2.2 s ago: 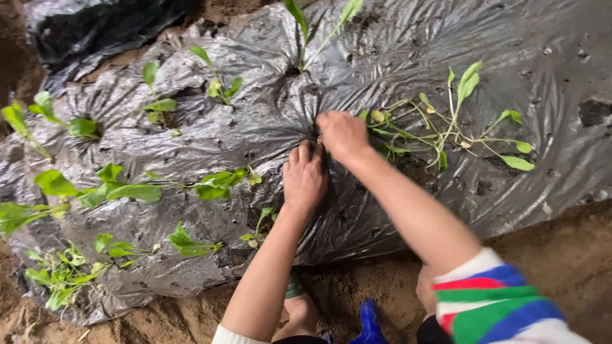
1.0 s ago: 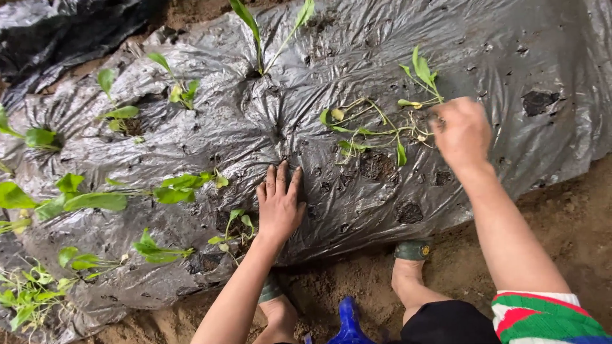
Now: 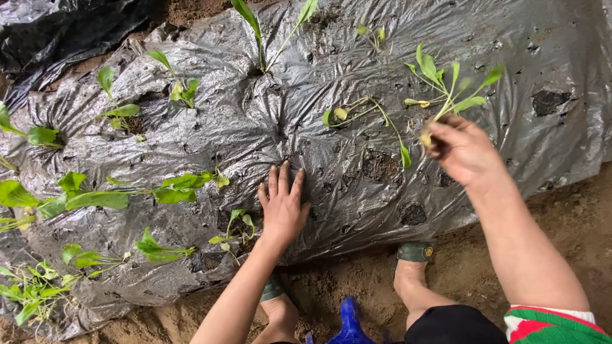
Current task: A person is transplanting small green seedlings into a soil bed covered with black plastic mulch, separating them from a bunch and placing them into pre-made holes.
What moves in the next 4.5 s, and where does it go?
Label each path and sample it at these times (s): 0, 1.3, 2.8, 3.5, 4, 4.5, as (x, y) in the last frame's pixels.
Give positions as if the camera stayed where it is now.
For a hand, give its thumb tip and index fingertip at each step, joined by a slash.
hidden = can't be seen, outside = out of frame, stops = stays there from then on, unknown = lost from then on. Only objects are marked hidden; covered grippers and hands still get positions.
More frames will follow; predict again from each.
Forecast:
seedling with two long green leaves: (451, 103) (359, 160) (333, 174) (280, 107) (282, 104) (277, 109)
left hand: (311, 204)/(303, 171) (330, 201)/(338, 193) (323, 203)/(313, 174) (294, 152)/(284, 142) (290, 166)/(284, 148) (289, 169)/(285, 152)
right hand: (430, 128)/(436, 121) (340, 189)/(339, 184) (329, 192)/(326, 184) (289, 125)/(293, 121) (288, 127)/(291, 119) (282, 127)/(282, 119)

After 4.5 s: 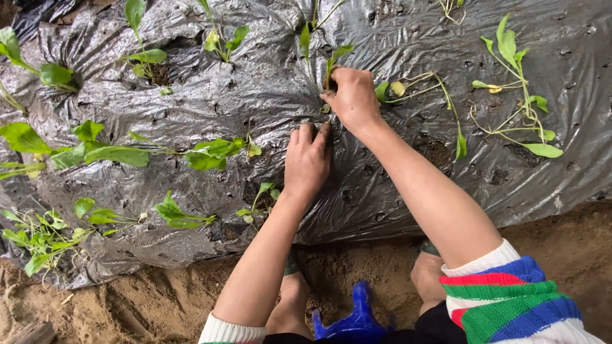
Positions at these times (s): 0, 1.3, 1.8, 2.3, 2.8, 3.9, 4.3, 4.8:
seedling with two long green leaves: (326, 76) (340, 79) (331, 82) (329, 106) (336, 110) (335, 112) (330, 110) (341, 104)
left hand: (328, 147)/(327, 127) (344, 136)/(327, 117) (330, 136)/(322, 120) (324, 136)/(327, 124) (320, 138)/(326, 127) (324, 137)/(326, 126) (324, 141)/(326, 127) (341, 200)/(345, 188)
right hand: (328, 98)/(329, 89) (337, 99)/(346, 102) (333, 102)/(340, 107) (335, 114)/(335, 113) (335, 107)/(338, 108) (333, 105)/(334, 109) (334, 106)/(336, 109) (348, 128)/(348, 107)

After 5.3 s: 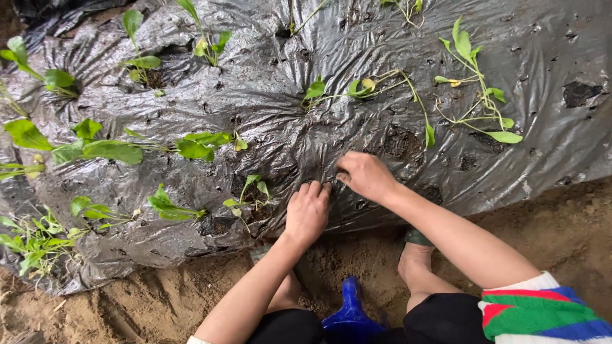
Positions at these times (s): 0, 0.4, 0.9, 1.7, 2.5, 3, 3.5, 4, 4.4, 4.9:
thin seedling with a round yellow leaf: (399, 76) (399, 76) (399, 76) (394, 86) (356, 172) (361, 182) (380, 177) (380, 177) (375, 182) (365, 180)
left hand: (324, 200)/(327, 187) (323, 203)/(327, 186) (323, 204)/(326, 186) (326, 208)/(328, 187) (345, 188)/(344, 183) (351, 200)/(347, 194) (352, 207)/(349, 199) (334, 192)/(335, 191) (343, 196)/(344, 201) (342, 208)/(337, 201)
right hand: (339, 176)/(338, 167) (333, 178)/(340, 171) (332, 177)/(338, 169) (401, 91)/(408, 88) (353, 190)/(362, 185) (364, 197)/(354, 192) (359, 204)/(358, 196) (363, 191)/(361, 185) (356, 199)/(355, 192) (354, 198)/(353, 187)

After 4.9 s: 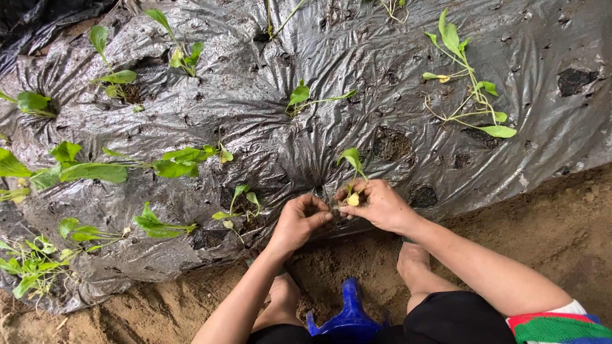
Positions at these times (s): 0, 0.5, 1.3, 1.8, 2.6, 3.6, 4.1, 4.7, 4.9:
thin seedling with a round yellow leaf: (352, 186) (333, 175) (315, 191) (317, 179) (319, 188) (315, 193) (315, 193) (313, 189) (312, 188)
left hand: (332, 215)/(326, 208) (317, 218)/(316, 195) (319, 221)/(318, 202) (316, 223)/(317, 203) (316, 225)/(317, 204) (316, 222)/(314, 209) (316, 219)/(311, 202) stops
right hand: (342, 205)/(340, 194) (331, 190)/(330, 185) (320, 191)/(326, 194) (321, 194)/(327, 189) (325, 185)/(326, 183) (322, 190)/(326, 192) (323, 191)/(329, 196) (321, 192)/(325, 191) (331, 181)/(326, 174)

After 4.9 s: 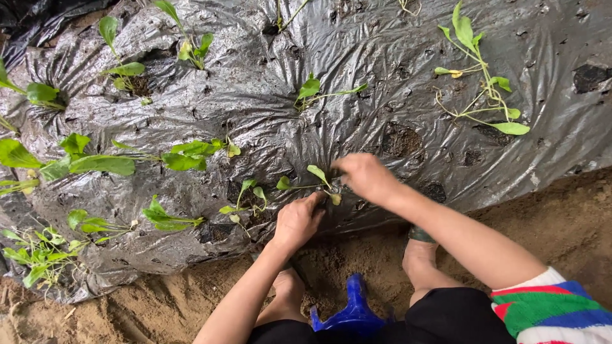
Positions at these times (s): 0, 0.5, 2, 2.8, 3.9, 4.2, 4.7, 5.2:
seedling with a small withered yellow leaf: (464, 64) (464, 64) (464, 64) (464, 64) (452, 140) (449, 138) (424, 167) (406, 173)
left hand: (320, 215)/(321, 201) (320, 216)/(321, 199) (384, 196)/(382, 187) (382, 200)/(382, 188) (380, 209)/(381, 187) (380, 207)/(381, 186) (378, 213)/(385, 194) (381, 213)/(389, 195)
right hand: (340, 177)/(335, 170) (330, 110)/(330, 108) (391, 171)/(397, 169) (472, 112)/(473, 107) (462, 157)/(465, 154) (453, 154)/(461, 135) (420, 183)/(418, 174) (397, 184)/(398, 178)

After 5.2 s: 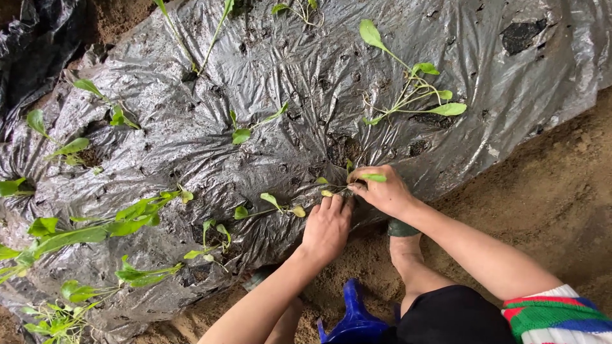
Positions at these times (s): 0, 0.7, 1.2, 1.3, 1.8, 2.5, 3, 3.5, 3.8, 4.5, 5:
long-stemmed seedling with a broad leaf: (393, 54) (393, 54) (393, 54) (393, 54) (393, 54) (393, 54) (393, 54) (393, 54) (393, 54) (392, 83) (335, 114)
left hand: (343, 222)/(349, 201) (343, 223)/(350, 203) (343, 223)/(350, 203) (343, 222)/(350, 203) (345, 208)/(340, 201) (328, 174)/(323, 150) (325, 171)/(322, 155) (326, 175)/(320, 157) (332, 174)/(324, 149) (347, 168)/(339, 147) (350, 143)/(359, 141)
right hand: (353, 189)/(353, 183) (355, 184)/(358, 180) (355, 189)/(357, 191) (355, 188)/(357, 191) (370, 169)/(358, 158) (330, 109)/(330, 111) (320, 106)/(320, 107) (319, 104)/(318, 109) (346, 108)/(341, 100) (429, 91)/(442, 78) (375, 152)/(378, 151)

